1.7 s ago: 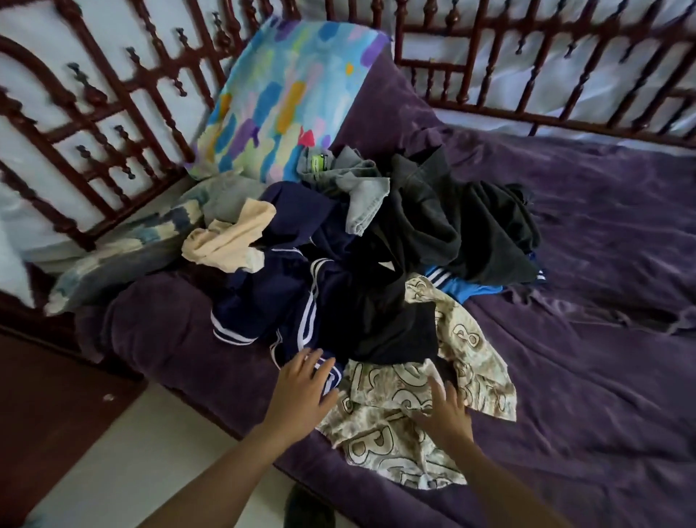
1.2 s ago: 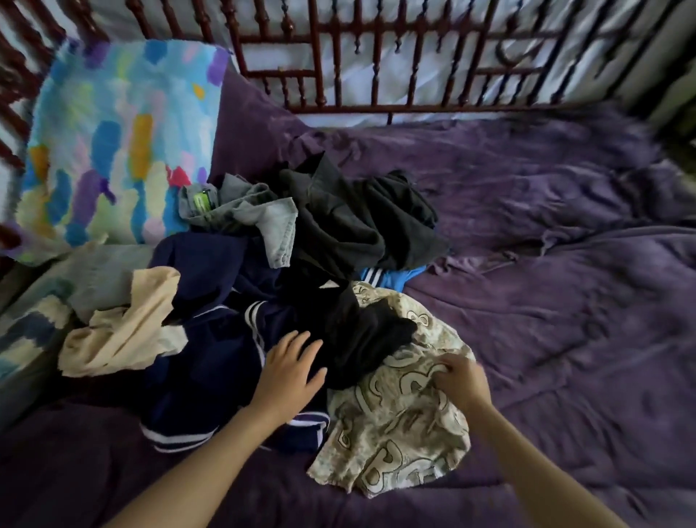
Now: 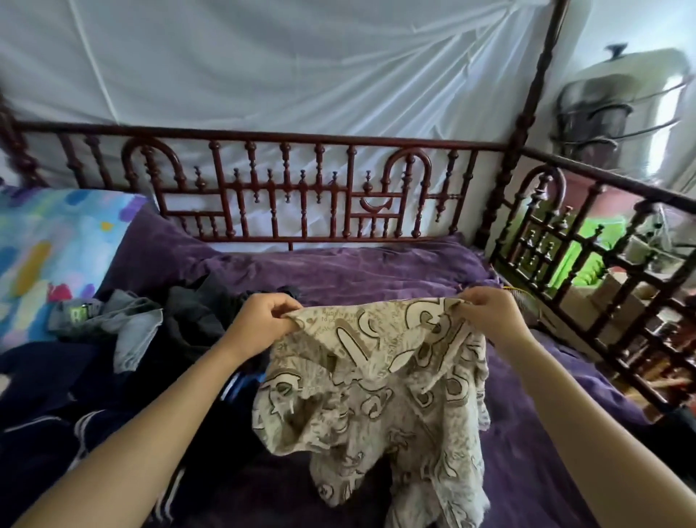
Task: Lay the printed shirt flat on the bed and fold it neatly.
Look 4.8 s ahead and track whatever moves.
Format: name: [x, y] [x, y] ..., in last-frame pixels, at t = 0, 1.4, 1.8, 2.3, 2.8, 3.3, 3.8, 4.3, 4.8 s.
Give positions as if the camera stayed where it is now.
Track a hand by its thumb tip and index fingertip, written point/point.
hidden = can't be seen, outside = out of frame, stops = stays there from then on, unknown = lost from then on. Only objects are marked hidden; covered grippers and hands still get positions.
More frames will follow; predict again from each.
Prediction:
beige letter-print shirt: [381, 392] [278, 398] [294, 331] [329, 341] [318, 415] [361, 366] [411, 343] [435, 382] [419, 398]
left hand: [307, 320]/[308, 317] [255, 280]/[264, 274] [217, 215]/[219, 203] [250, 278]/[243, 296] [326, 315]/[332, 318] [299, 398]/[290, 350] [378, 359]/[376, 314] [357, 331]/[352, 337] [360, 386]/[355, 364]
right hand: [451, 308]/[448, 302] [298, 395]/[307, 381] [391, 219]/[396, 228] [409, 208]/[407, 214] [328, 341]/[327, 336] [394, 230]/[392, 245] [480, 189]/[447, 190] [538, 231]/[503, 231] [505, 280]/[479, 281]

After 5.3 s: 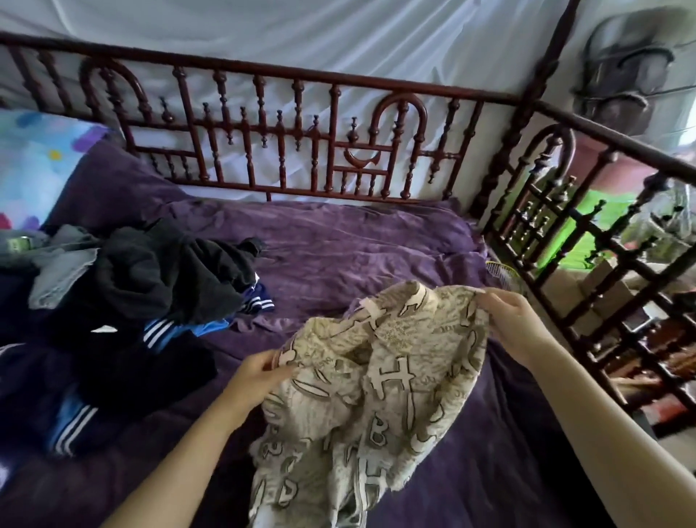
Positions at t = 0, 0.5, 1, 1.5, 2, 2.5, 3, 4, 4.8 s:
beige letter-print shirt: [364, 403] [320, 382] [298, 272] [304, 267] [313, 343] [308, 387] [303, 388] [308, 414] [307, 409]
left hand: [298, 371]/[298, 368] [249, 288]/[245, 282] [132, 85]/[107, 57] [43, 4]/outside [247, 227]/[239, 226] [258, 403]/[234, 380] [231, 473]/[228, 475] outside outside
right hand: [472, 297]/[459, 303] [451, 302]/[450, 312] [493, 131]/[483, 143] [577, 92]/[560, 105] [407, 231]/[409, 233] [375, 411]/[382, 406] [376, 461]/[378, 470] outside outside

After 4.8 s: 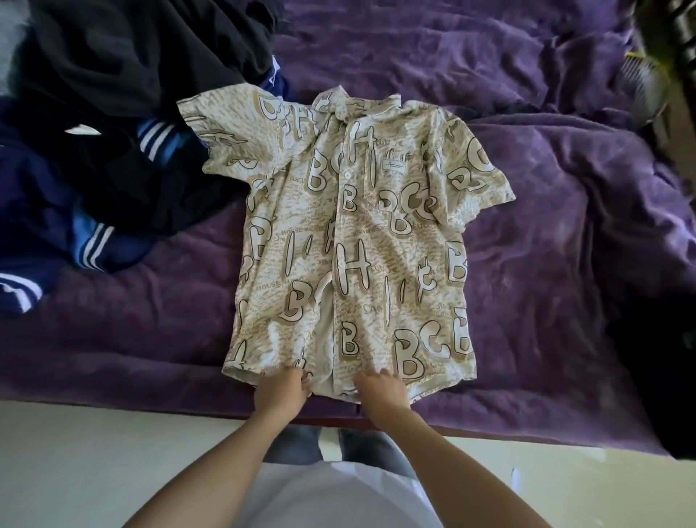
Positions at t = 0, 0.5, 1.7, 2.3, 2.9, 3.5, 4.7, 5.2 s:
beige letter-print shirt: [348, 242] [350, 240] [351, 246] [352, 254] [355, 231] [356, 225] [362, 231] [364, 211]
left hand: [310, 379]/[303, 376] [309, 370]/[310, 367] [239, 355]/[231, 349] [247, 312]/[230, 294] [233, 170]/[198, 174] [235, 157]/[239, 160] [302, 175]/[286, 160] [311, 110]/[291, 115]
right hand: [372, 392]/[361, 379] [368, 400]/[363, 397] [458, 374]/[455, 374] [479, 296]/[476, 300] [457, 198]/[467, 210] [538, 166]/[532, 170] [440, 165]/[455, 156] [430, 132]/[452, 138]

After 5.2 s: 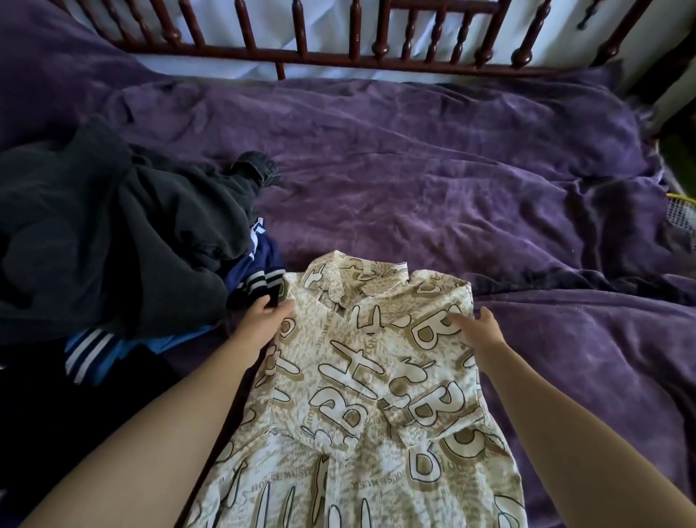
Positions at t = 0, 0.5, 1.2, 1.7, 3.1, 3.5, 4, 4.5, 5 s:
beige letter-print shirt: [364, 414] [379, 403] [358, 424] [354, 504] [349, 511] outside outside outside outside
left hand: [293, 299]/[271, 295] [310, 296]/[295, 283] [231, 347]/[235, 332] [235, 432]/[229, 421] [227, 385]/[226, 372] outside [254, 521]/[262, 438] outside outside
right hand: [446, 314]/[473, 311] [456, 294]/[465, 289] [496, 375]/[493, 356] [477, 430]/[471, 412] [500, 407]/[502, 399] outside [436, 483]/[436, 425] outside outside

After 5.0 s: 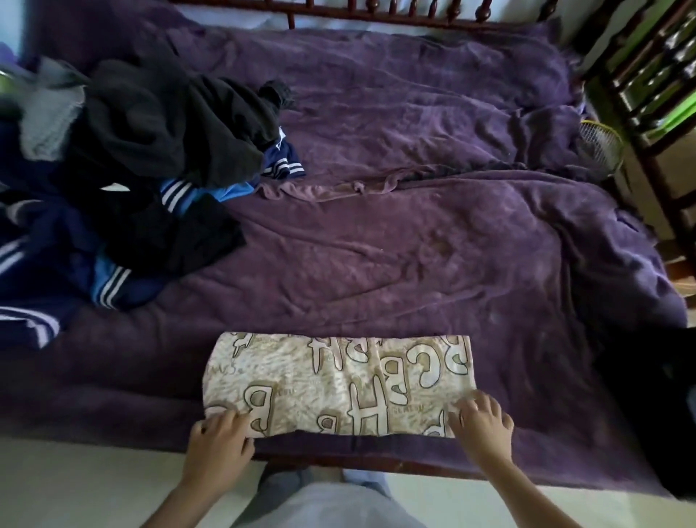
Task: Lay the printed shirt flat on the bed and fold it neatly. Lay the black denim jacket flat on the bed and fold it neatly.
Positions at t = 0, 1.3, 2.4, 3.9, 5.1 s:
beige letter-print shirt: [341, 385] [318, 371] [316, 372] outside hidden
left hand: [249, 453]/[243, 442] [251, 356]/[273, 363] [303, 422]/[302, 375] [664, 272]/[676, 269] [352, 247]/[329, 201]
right hand: [446, 410]/[455, 395] [271, 382]/[272, 358] [360, 421]/[322, 378] outside [443, 219]/[443, 191]

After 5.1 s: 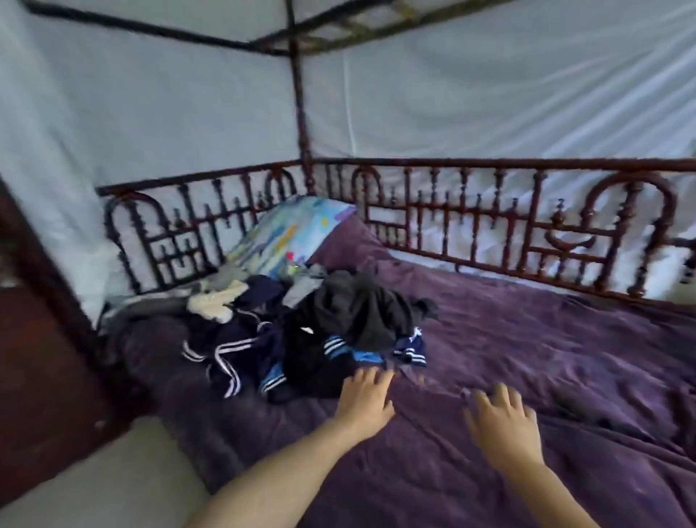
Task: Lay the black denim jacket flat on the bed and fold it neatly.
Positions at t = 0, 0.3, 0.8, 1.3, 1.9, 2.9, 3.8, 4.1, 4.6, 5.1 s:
black denim jacket: [368, 310] [368, 310] [368, 310] [368, 310] [368, 310] [368, 310] [339, 300] [339, 342] [342, 381] [374, 425]
left hand: [391, 399]/[389, 367] [311, 376]/[308, 350] [247, 355]/[250, 332] [212, 341]/[212, 321] [224, 336]/[225, 323] [245, 319]/[249, 313] [260, 305]/[268, 298] [272, 323]/[285, 312] [281, 380]/[292, 367] [297, 407]/[307, 390]
right hand: [461, 409]/[473, 393] [364, 380]/[370, 360] [299, 366]/[305, 344] [275, 344]/[283, 328] [290, 338]/[300, 327] [304, 316]/[318, 302] [315, 305]/[318, 304] [320, 327]/[316, 317] [357, 496]/[352, 490] outside

